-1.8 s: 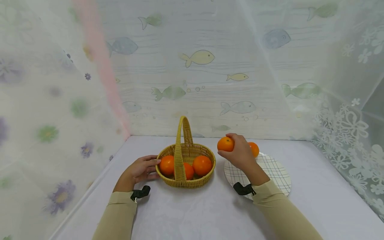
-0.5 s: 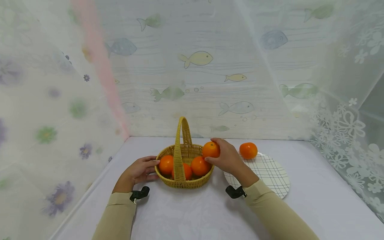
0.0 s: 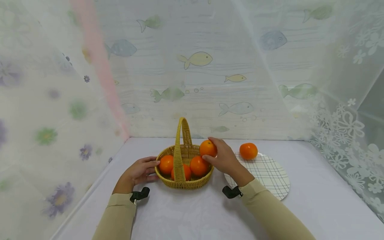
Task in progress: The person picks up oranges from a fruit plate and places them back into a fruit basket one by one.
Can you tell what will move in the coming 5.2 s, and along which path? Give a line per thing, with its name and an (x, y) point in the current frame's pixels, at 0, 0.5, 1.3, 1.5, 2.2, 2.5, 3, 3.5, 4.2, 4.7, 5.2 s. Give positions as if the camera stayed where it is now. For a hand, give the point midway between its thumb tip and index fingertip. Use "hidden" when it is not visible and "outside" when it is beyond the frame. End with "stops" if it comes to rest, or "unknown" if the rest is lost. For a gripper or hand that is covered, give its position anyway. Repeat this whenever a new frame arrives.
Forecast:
orange: (208, 149) (209, 151) (203, 146) (200, 145) (206, 146) (199, 148) (196, 151) (195, 152) (186, 156) stops
right hand: (204, 147) (204, 149) (198, 143) (198, 142) (203, 145) (197, 147) (195, 149) (195, 151) (198, 151) (200, 149) (217, 145)

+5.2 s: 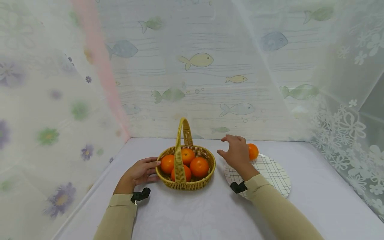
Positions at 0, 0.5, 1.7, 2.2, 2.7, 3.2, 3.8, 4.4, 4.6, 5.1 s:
orange: (250, 152) (250, 152) (249, 151) (248, 149) (244, 146) (238, 143) (228, 146) (218, 152) (215, 154) (205, 162)
right hand: (218, 146) (235, 146) (249, 148) (248, 146) (244, 145) (238, 143) (225, 143) (214, 149) (211, 151) (200, 161)

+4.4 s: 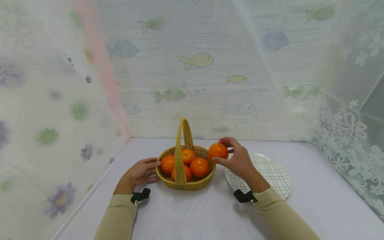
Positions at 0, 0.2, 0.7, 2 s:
orange: (218, 153) (216, 154) (205, 162) (197, 169)
right hand: (214, 149) (211, 151) (201, 161) (193, 169)

